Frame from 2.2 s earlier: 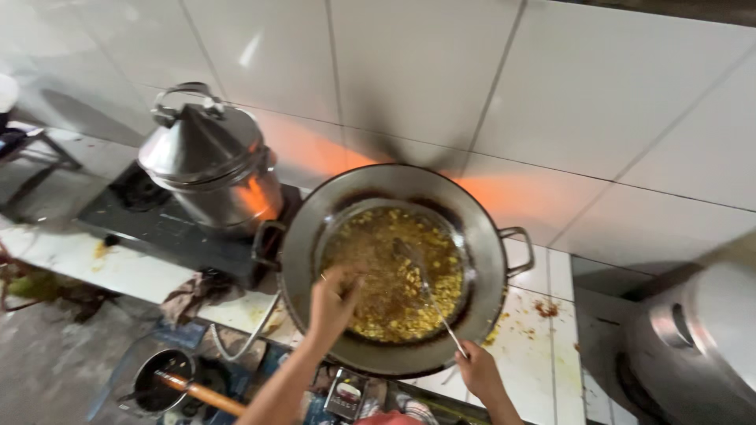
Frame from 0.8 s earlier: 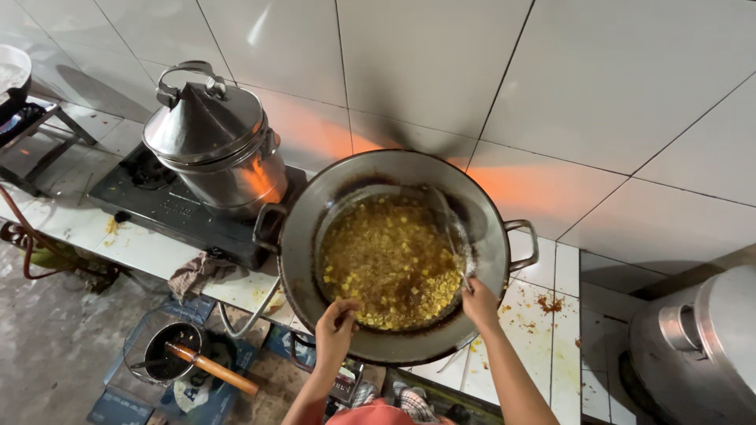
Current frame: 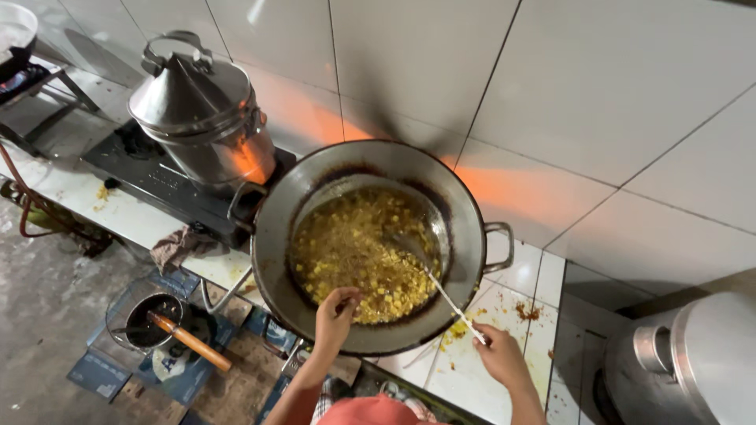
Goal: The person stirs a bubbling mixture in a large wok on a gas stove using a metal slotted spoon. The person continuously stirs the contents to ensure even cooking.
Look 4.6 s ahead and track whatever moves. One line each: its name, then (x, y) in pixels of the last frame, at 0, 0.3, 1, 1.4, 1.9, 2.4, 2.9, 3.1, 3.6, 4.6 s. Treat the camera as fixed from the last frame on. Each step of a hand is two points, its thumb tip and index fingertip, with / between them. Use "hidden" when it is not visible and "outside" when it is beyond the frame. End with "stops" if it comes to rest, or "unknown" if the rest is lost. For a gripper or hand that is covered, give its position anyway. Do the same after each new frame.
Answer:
metal slotted spoon: (430, 276) (453, 289) (387, 283) (373, 249) (412, 236) (458, 218) (418, 248) (410, 265) (402, 277) (368, 282)
left hand: (353, 299)/(357, 292) (357, 299)/(361, 292) (347, 305)/(353, 299) (341, 305)/(346, 298) (347, 306)/(351, 300) (350, 304)/(355, 297) (349, 309)/(353, 302) (351, 310)/(356, 303) (353, 302)/(357, 296) (318, 307)/(321, 298)
right hand: (474, 341)/(474, 325) (501, 366)/(500, 348) (427, 340)/(428, 326) (416, 298)/(414, 287) (450, 292)/(449, 282) (475, 278)/(476, 269) (441, 300)/(443, 297) (438, 316)/(442, 316) (462, 338)/(458, 321) (427, 328)/(425, 319)

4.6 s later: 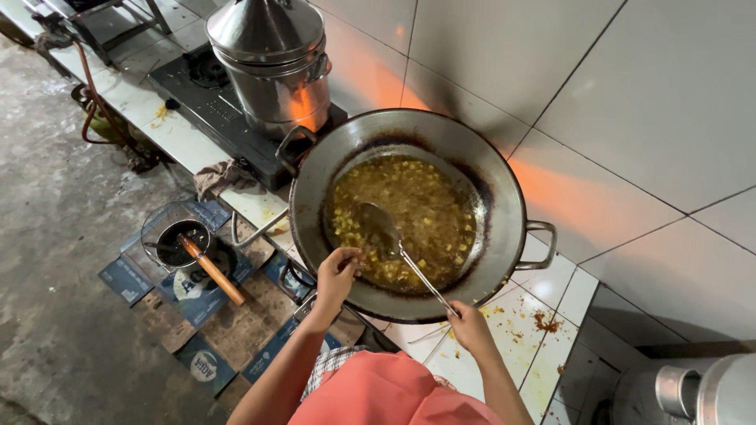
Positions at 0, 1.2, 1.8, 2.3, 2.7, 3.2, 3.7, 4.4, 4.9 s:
metal slotted spoon: (403, 253) (472, 215) (417, 229) (384, 223) (377, 241) (383, 236) (407, 215) (452, 196) (416, 191)
left hand: (355, 257)/(360, 250) (365, 269)/(369, 263) (362, 258)/(368, 254) (318, 247)/(325, 244) (306, 237)/(313, 235) (299, 237)/(306, 236) (289, 238)/(297, 236) stops
right hand: (449, 311)/(448, 303) (489, 268)/(492, 265) (438, 301)/(443, 293) (383, 283)/(389, 281) (379, 310)/(387, 305) (373, 301)/(383, 295) (403, 270)/(412, 265) (445, 253)/(455, 247) (419, 240)/(423, 236)

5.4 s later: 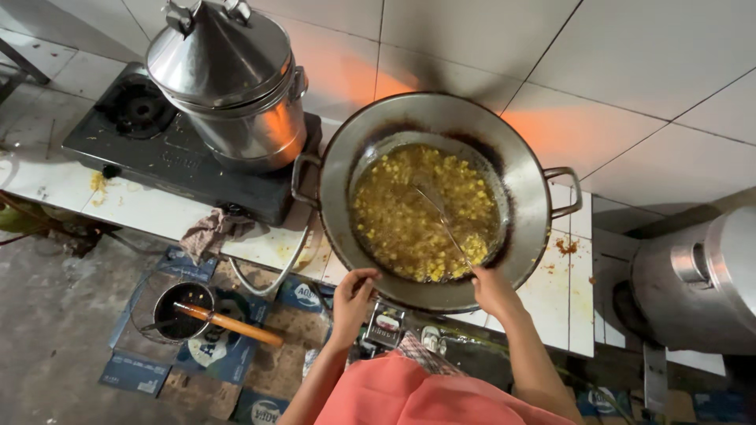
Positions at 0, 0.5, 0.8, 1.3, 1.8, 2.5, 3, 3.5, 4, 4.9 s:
metal slotted spoon: (444, 224) (466, 260) (444, 251) (440, 246) (485, 208) (504, 228) (475, 245) (519, 268) (557, 299) (478, 274)
left hand: (370, 279)/(375, 274) (375, 295)/(381, 290) (379, 297)/(384, 293) (395, 297)/(400, 290) (386, 300)/(390, 293) (395, 284)/(400, 278) (401, 270)/(407, 265) (417, 270)/(422, 265) (445, 275)/(452, 273) (440, 278)/(446, 275)
right hand: (474, 280)/(472, 268) (493, 334)/(493, 318) (482, 327)/(483, 313) (480, 310)/(477, 288) (511, 270)/(510, 249) (510, 280)/(513, 263) (502, 305)/(500, 285) (579, 338)/(570, 316) (610, 358)/(596, 342) (501, 348)/(494, 323)

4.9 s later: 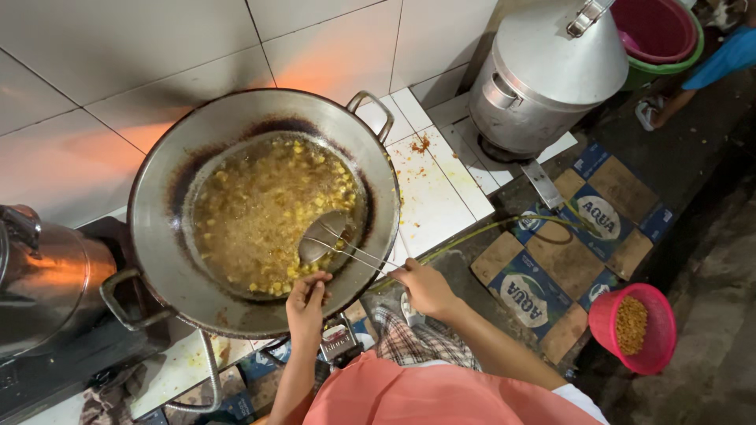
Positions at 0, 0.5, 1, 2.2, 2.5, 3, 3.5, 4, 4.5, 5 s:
metal slotted spoon: (348, 250) (330, 238) (318, 235) (244, 206) (219, 210) (262, 224) (312, 242) (339, 237) (307, 266) (287, 238)
left hand: (321, 284)/(324, 276) (324, 283)/(328, 276) (325, 281)/(328, 274) (272, 332)/(274, 323) (266, 345)/(267, 337) (270, 348)/(271, 340) (284, 325)/(286, 317) (288, 319)/(290, 310) (294, 321)/(295, 312) (293, 328)/(294, 319)
right hand: (410, 290)/(391, 276) (380, 276)/(364, 262) (379, 283)/(358, 260) (316, 227)/(300, 214) (283, 225)/(267, 216) (333, 238)/(321, 232) (381, 264)/(366, 254) (419, 274)/(403, 257) (379, 296)/(366, 282) (351, 268)/(340, 253)

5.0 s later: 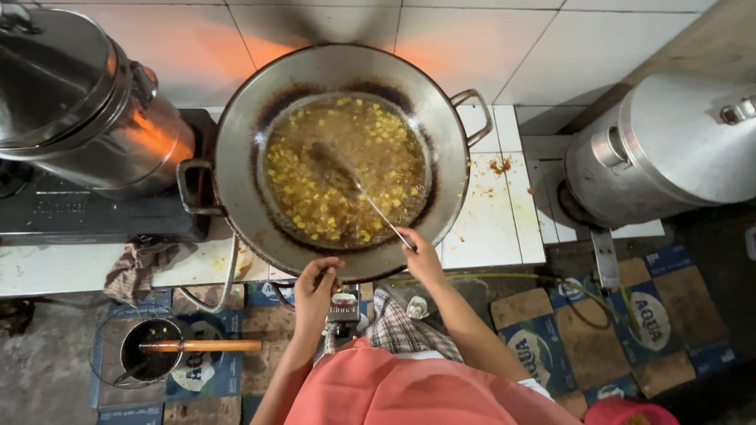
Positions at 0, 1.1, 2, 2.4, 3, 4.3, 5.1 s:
metal slotted spoon: (360, 190) (422, 162) (383, 209) (361, 199) (369, 191) (394, 198) (416, 206)
right hand: (401, 245)/(398, 228) (445, 214)/(443, 195) (408, 233)/(404, 224) (410, 233)/(400, 229) (407, 252)/(392, 237) (428, 252)/(431, 224) (482, 264)/(478, 246)

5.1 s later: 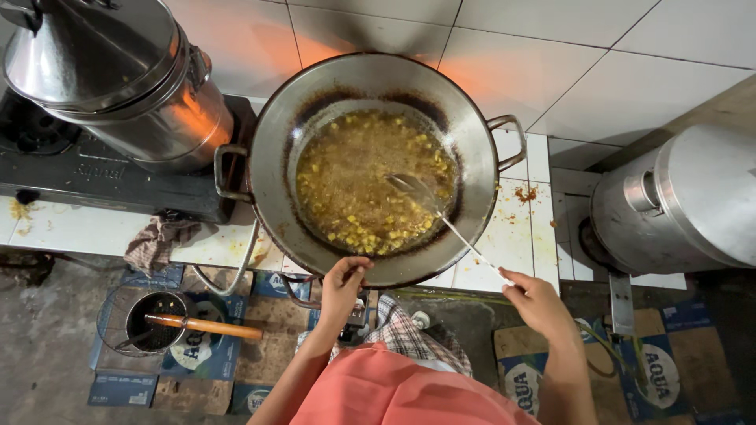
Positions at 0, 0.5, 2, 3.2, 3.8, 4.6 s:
metal slotted spoon: (443, 218) (403, 214) (430, 148) (367, 190) (398, 174) (374, 189)
left hand: (361, 267)/(368, 263) (356, 271)/(361, 266) (336, 282)/(341, 275) (346, 281)/(351, 273) (339, 281)/(345, 274) (340, 283)/(345, 274)
right hand: (501, 285)/(499, 267) (447, 269)/(448, 255) (449, 197)/(447, 197) (408, 245)/(411, 230) (428, 236)/(429, 226) (415, 249)/(416, 241)

